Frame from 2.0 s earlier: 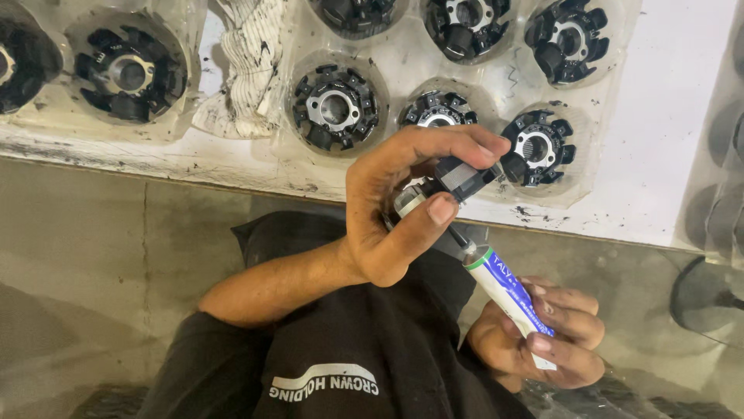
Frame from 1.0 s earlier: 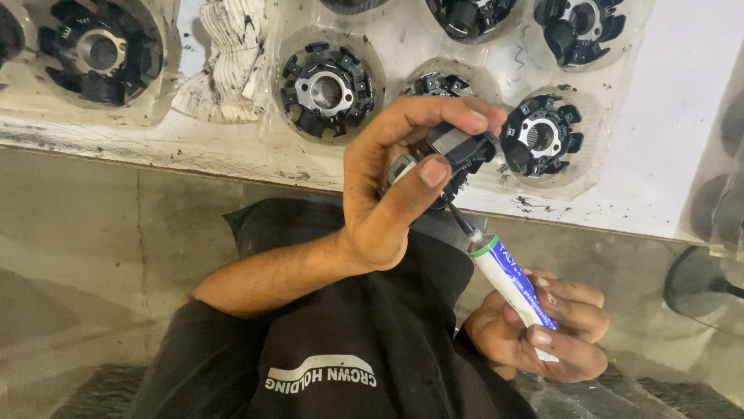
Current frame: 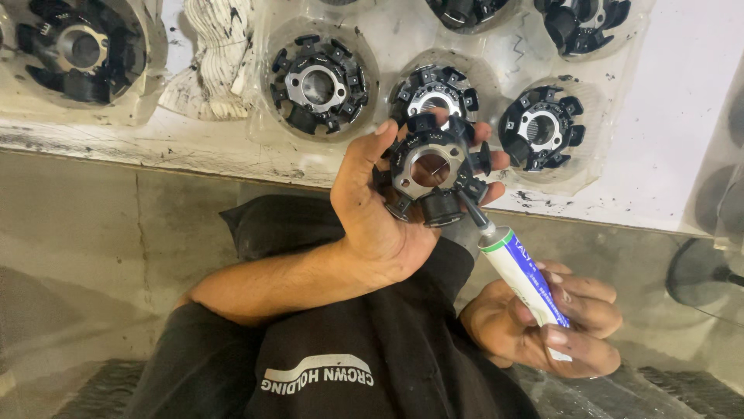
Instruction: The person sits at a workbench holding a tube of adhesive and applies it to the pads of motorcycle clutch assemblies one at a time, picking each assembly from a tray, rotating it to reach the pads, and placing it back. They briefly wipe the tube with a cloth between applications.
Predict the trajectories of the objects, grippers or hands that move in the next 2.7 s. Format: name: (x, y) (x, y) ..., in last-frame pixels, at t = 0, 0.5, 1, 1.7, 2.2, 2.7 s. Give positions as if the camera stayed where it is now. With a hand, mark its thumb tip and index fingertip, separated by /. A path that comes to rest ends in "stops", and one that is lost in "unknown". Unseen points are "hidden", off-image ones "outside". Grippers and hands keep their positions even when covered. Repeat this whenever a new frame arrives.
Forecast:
white and blue adhesive tube: (521, 279) (539, 277) (652, 194) outside outside (249, 79)
black clutch assembly with metal hub: (431, 170) (429, 159) outside hidden hidden hidden
left hand: (381, 126)/(442, 124) (376, 107)/(444, 111) outside unknown
right hand: (536, 301)/(566, 327) (567, 304)/(595, 315) (632, 218)/(635, 189) outside outside (336, 114)/(347, 21)

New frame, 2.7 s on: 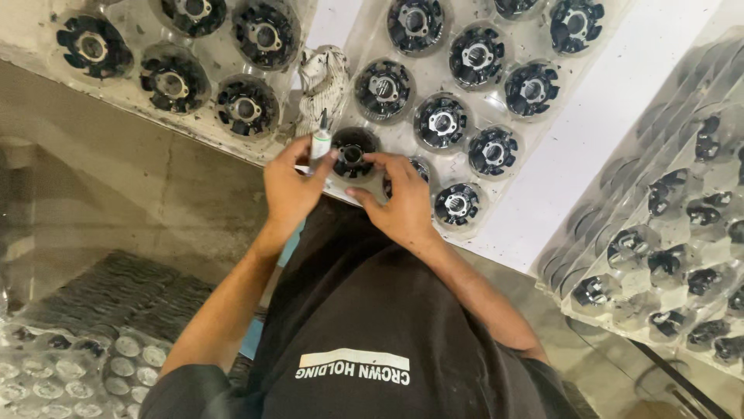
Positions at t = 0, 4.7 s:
right hand: (357, 189)/(373, 155) (726, 389)/outside

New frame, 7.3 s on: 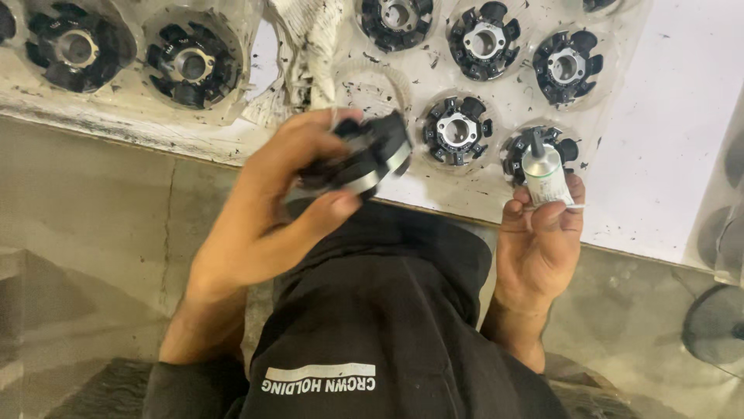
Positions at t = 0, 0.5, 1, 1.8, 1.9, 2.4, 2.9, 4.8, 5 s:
white and blue adhesive tube: (545, 178) (498, 194) (449, 176) (485, 244) (484, 244) (485, 240) (506, 233) (582, 211) (580, 208)
black clutch assembly with metal hub: (358, 157) (256, 154) (353, 107) (374, 157) (374, 154) (380, 135) (375, 143) (358, 99) (358, 99)
black clutch assembly with metal hub: (395, 16) (395, 16) (395, 16) (395, 16) (395, 16) (395, 16) (395, 16) hidden (417, 104)
left hand: (350, 203)/(341, 168) (294, 207)/(177, 112) (295, 120)/(365, 40) (373, 177)/(401, 118) (375, 171)/(403, 116) (374, 147)/(400, 108) (324, 122)/(377, 115) unknown
right hand: (558, 206)/(567, 182) (518, 209)/(532, 185) (470, 198)/(488, 166) (497, 252)/(530, 268) (491, 252)/(527, 271) (484, 254)/(524, 273) (511, 249)/(549, 269) (606, 232)/(629, 224) (589, 239)/(618, 229)

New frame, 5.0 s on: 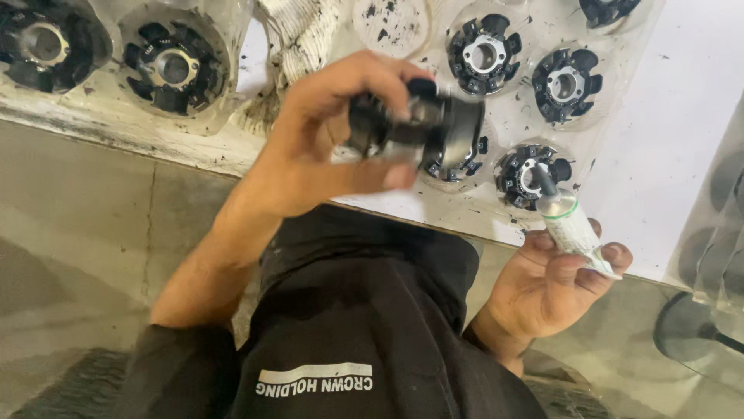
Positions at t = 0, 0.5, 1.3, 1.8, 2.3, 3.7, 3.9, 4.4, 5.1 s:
white and blue adhesive tube: (571, 229) (503, 268) (495, 277) (495, 277) (513, 271) (589, 272) (592, 260) (576, 258) (504, 290)
black clutch assembly with metal hub: (416, 128) (410, 169) (415, 170) (409, 167) (417, 176) hidden (388, 28) stops
black clutch assembly with metal hub: (484, 55) (484, 55) (484, 55) (484, 55) (484, 55) (484, 55) (501, 64) (450, 217) (423, 212)
left hand: (412, 157)/(417, 96) (392, 188)/(437, 137) (404, 178)/(439, 148) (371, 156)/(420, 130) (368, 145)/(417, 146) (468, 82)/(461, 57) (517, 98)/(495, 56) (424, 227)/(440, 151) (414, 208)/(454, 175)
right hand: (578, 262)/(607, 252) (507, 293)/(544, 303) (496, 288)/(532, 320) (501, 285)/(532, 313) (530, 286)/(548, 311) (606, 295)/(629, 294) (611, 284)/(635, 281) (577, 284)/(608, 286) (509, 299)/(542, 327)

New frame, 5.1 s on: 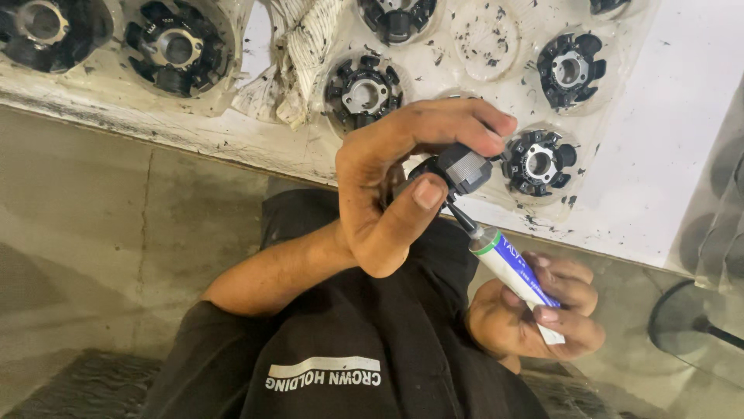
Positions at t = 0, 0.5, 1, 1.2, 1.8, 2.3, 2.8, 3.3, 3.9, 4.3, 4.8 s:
white and blue adhesive tube: (513, 274) (502, 273) (502, 270) (504, 272) (515, 261) (510, 259) (594, 265) (617, 283) (574, 248) (531, 252) (517, 266)
black clutch assembly with metal hub: (448, 175) (445, 159) (446, 150) (433, 153) (427, 159) (426, 155) (459, 90) (485, 38) stops
black clutch assembly with metal hub: (467, 129) (467, 129) (467, 129) (467, 129) (467, 129) (467, 129) (467, 129) (467, 129) (486, 186) (442, 123) (460, 176)
left hand: (431, 181)/(470, 148) (433, 164)/(472, 139) (425, 146)/(464, 127) (393, 125)/(441, 118) (383, 128)/(433, 116) (386, 119)/(434, 110) unknown
right hand: (518, 282)/(552, 310) (502, 270)/(527, 304) (498, 265)/(524, 302) (504, 264)/(530, 304) (521, 263)/(547, 300) (518, 254)/(540, 294) (603, 284)/(634, 304) (637, 301)/(659, 304) (584, 270)/(603, 270) (539, 274)/(572, 273) (519, 269)/(549, 297)

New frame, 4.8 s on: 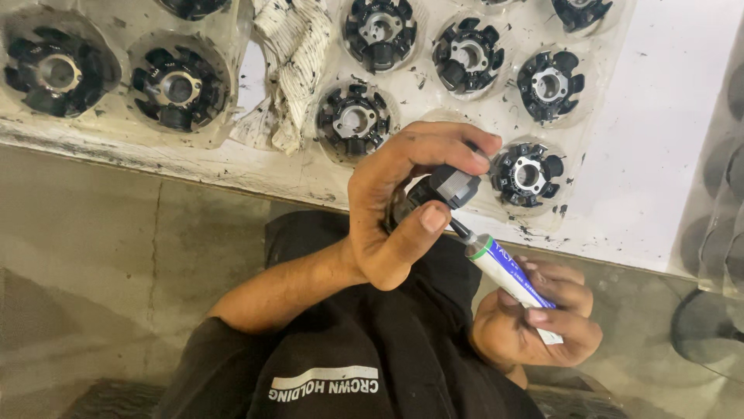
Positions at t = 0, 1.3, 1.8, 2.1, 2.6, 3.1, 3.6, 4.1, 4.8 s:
white and blue adhesive tube: (509, 277) (540, 278) (519, 272) (511, 268) (609, 270) (648, 276) (599, 296) (525, 310) (514, 295)
black clutch assembly with metal hub: (436, 196) (428, 179) (433, 177) (434, 176) (458, 161) (452, 140) stops
black clutch assembly with metal hub: (527, 175) (527, 175) (527, 175) (527, 175) (527, 175) (529, 185) (505, 196) (458, 219) (448, 199)
left hand: (438, 207)/(464, 168) (383, 158)/(428, 140) (390, 150)/(439, 144) (387, 147)/(439, 143) (443, 142)/(465, 126) (535, 223)/(518, 182) (484, 248)/(487, 139) (436, 236)/(475, 184) (448, 208)/(478, 174)
right hand: (511, 280)/(543, 307) (536, 285)/(570, 317) (520, 266)/(544, 306) (507, 266)/(533, 302) (619, 282)/(639, 312) (654, 298)/(665, 305) (597, 308)/(622, 315) (527, 324)/(559, 342) (509, 285)/(538, 329)

